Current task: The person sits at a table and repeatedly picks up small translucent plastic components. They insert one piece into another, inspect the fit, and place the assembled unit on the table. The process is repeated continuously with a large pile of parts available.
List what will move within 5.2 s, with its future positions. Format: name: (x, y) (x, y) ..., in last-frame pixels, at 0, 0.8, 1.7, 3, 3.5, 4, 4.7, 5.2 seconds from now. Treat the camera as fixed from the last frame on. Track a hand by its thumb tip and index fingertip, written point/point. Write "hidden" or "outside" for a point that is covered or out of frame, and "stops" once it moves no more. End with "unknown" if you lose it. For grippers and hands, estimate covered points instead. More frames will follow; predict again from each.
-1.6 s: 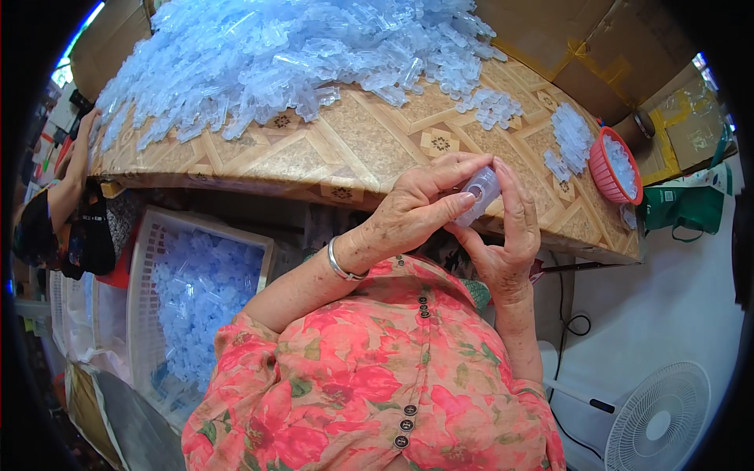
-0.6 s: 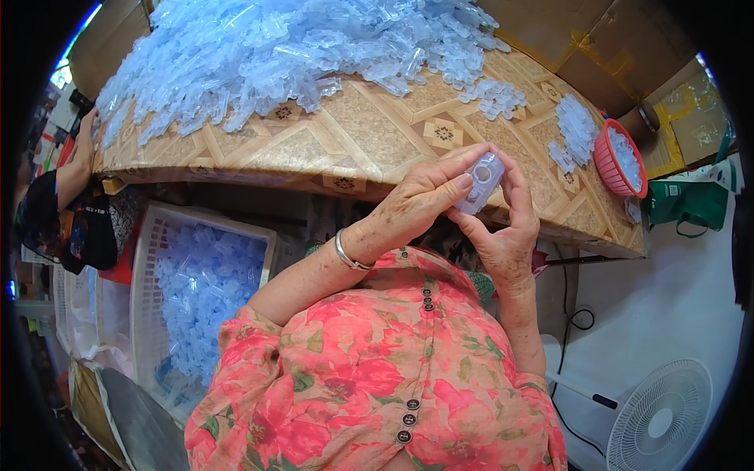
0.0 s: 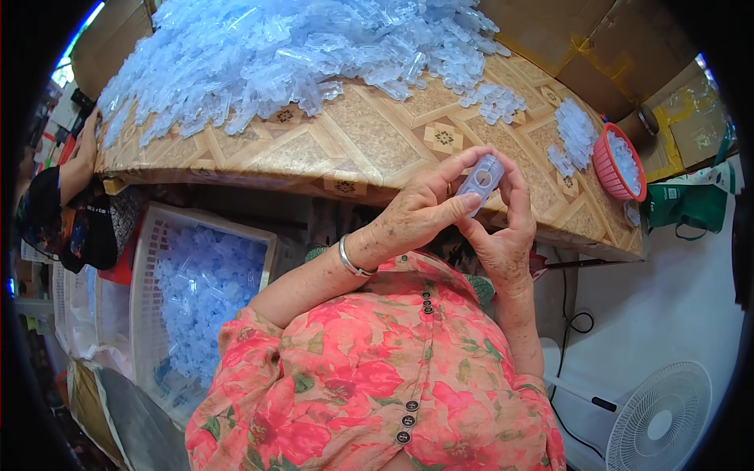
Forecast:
translucent blue plastic casing: (481, 184) (479, 180) (493, 188) (495, 191) (498, 190) (500, 194) (499, 196) (494, 195)
left hand: (479, 200)/(488, 148) (474, 202)/(489, 150) (466, 178)/(500, 159) (481, 198)/(500, 162) (483, 200)/(499, 160) (485, 201)/(504, 166) (486, 202)/(506, 168) (492, 221)/(506, 167)
right hand: (451, 214)/(496, 155) (449, 205)/(497, 153) (452, 211)/(514, 153) (450, 215)/(522, 158) (452, 217)/(522, 160) (455, 219)/(525, 165) stops

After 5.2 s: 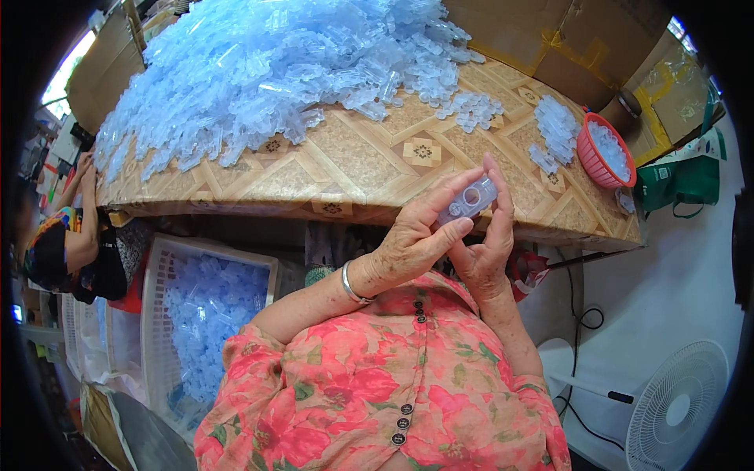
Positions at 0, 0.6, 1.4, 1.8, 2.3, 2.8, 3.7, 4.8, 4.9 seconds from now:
translucent blue plastic casing: (469, 200) (473, 200) (468, 199) (458, 194) (429, 183) (434, 179) stops
small round translucent cap: hidden hidden hidden hidden hidden (471, 128) (492, 176) (442, 169) hidden
left hand: (469, 225)/(478, 171) (453, 200)/(482, 172) (469, 220)/(479, 166) (461, 213)/(468, 160) (423, 189)/(430, 170) (428, 185)/(432, 166) (427, 188)/(428, 156) (427, 188)/(426, 166) (428, 187)/(427, 166)
right hand: (439, 223)/(493, 170) (432, 226)/(495, 168) (435, 220)/(492, 166) (447, 216)/(481, 162) (440, 196)/(442, 174) (470, 135)/(472, 126) (491, 168)/(498, 177) (434, 177)/(439, 163) (435, 170)/(438, 160)

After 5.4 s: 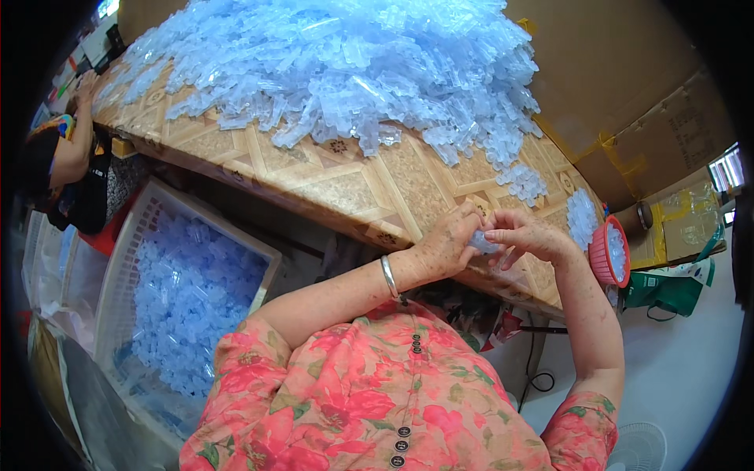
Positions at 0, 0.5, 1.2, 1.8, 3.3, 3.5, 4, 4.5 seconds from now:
flat translucent plastic insert: hidden hidden hidden hidden (570, 238) (567, 239) (550, 234) (542, 237)
left hand: (470, 245)/(482, 228) (478, 245)/(479, 226) (478, 248)/(471, 235) (480, 249)/(476, 223) (466, 255)/(493, 218) (469, 258)/(496, 220) (477, 250)/(494, 209) (475, 251)/(498, 220)
right hand: (485, 235)/(485, 233) (483, 228)/(486, 230) (481, 239)/(478, 238) (478, 237)/(477, 237) (507, 257)/(503, 235) (553, 253)/(562, 238) (539, 258)/(547, 250) (520, 268)/(532, 255)

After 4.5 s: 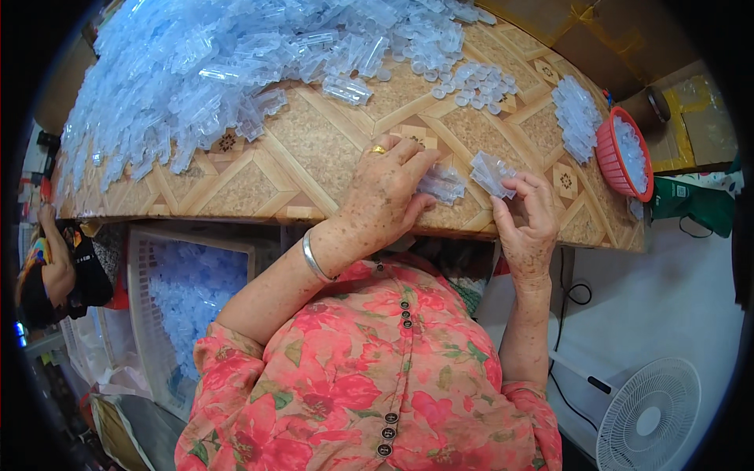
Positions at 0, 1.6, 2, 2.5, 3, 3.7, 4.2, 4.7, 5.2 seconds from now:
translucent blue plastic casing: (441, 184) (385, 137) (400, 166) (405, 180) (396, 166) (389, 175) (384, 174) (393, 174) (383, 171)
flat translucent plastic insert: (492, 174) (300, 225) (300, 225) (300, 225) (317, 224) (320, 335) (308, 340) (325, 340) (317, 363)
left hand: (425, 197)/(441, 151) (380, 149)/(386, 105) (379, 174)/(387, 128) (392, 173)/(401, 150) (388, 180)/(395, 150) (404, 191)/(395, 142) (401, 192)/(397, 139) (382, 176)/(406, 142) (400, 186)/(406, 145)
right hand: (498, 201)/(509, 182) (442, 177)/(446, 153) (413, 182)/(419, 161) (419, 150)/(413, 147) (410, 175)/(410, 155) (431, 216)/(419, 209) (437, 202)/(440, 182) (447, 199)/(455, 179) (408, 227)/(419, 202)

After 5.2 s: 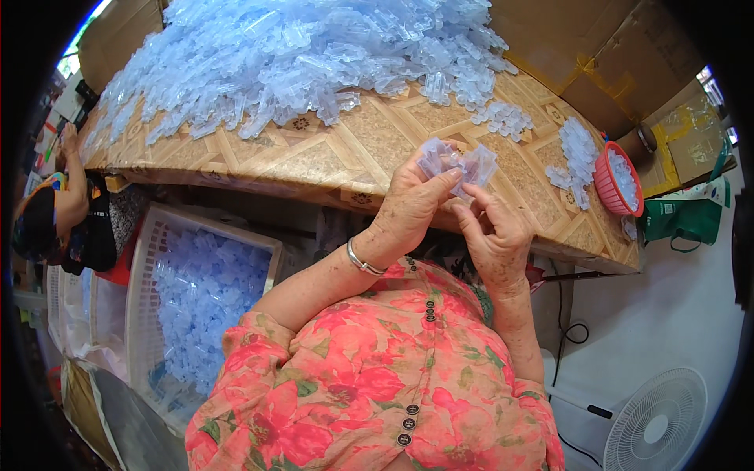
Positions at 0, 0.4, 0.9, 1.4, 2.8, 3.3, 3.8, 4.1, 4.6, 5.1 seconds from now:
translucent blue plastic casing: (441, 161) (449, 171) (463, 175) (467, 181) (496, 199) (487, 196) (486, 201) stops
left hand: (455, 171)/(458, 146) (463, 182)/(471, 164) (430, 142)/(471, 138) (450, 154)/(477, 143) (491, 210)/(499, 163) (482, 204)/(490, 166) (486, 213)/(497, 168) (483, 200)/(500, 175) stops
right hand: (456, 207)/(468, 185) (477, 190)/(483, 175) (450, 203)/(482, 181) (441, 204)/(477, 184) (474, 216)/(508, 173) (463, 226)/(504, 157) (458, 232)/(503, 167) stops

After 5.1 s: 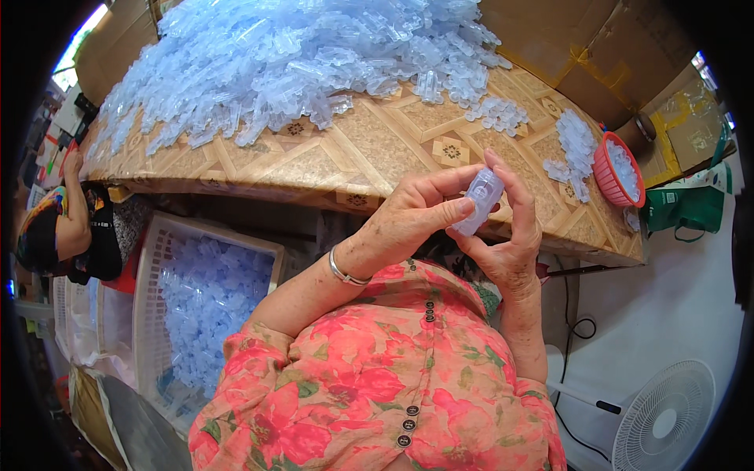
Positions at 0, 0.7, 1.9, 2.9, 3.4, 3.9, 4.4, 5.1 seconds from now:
translucent blue plastic casing: (477, 201) (485, 194) (459, 183) (456, 181) (456, 181) (468, 189) (473, 189) (64, 273)
small round translucent cap: hidden hidden (510, 138) (468, 176) hidden hidden hidden hidden
left hand: (473, 201)/(492, 169) (486, 229)/(487, 152) (452, 194)/(455, 170) (453, 191)/(457, 169) (454, 191)/(460, 165) (456, 197)/(460, 177) (464, 204)/(469, 182) (96, 268)/(89, 240)
right hand: (451, 226)/(495, 166) (451, 212)/(503, 168) (509, 139)/(512, 133) (469, 181)/(467, 168) (460, 180)/(460, 169) (462, 182)/(473, 180) (466, 186)/(479, 183) (461, 177)/(458, 174)

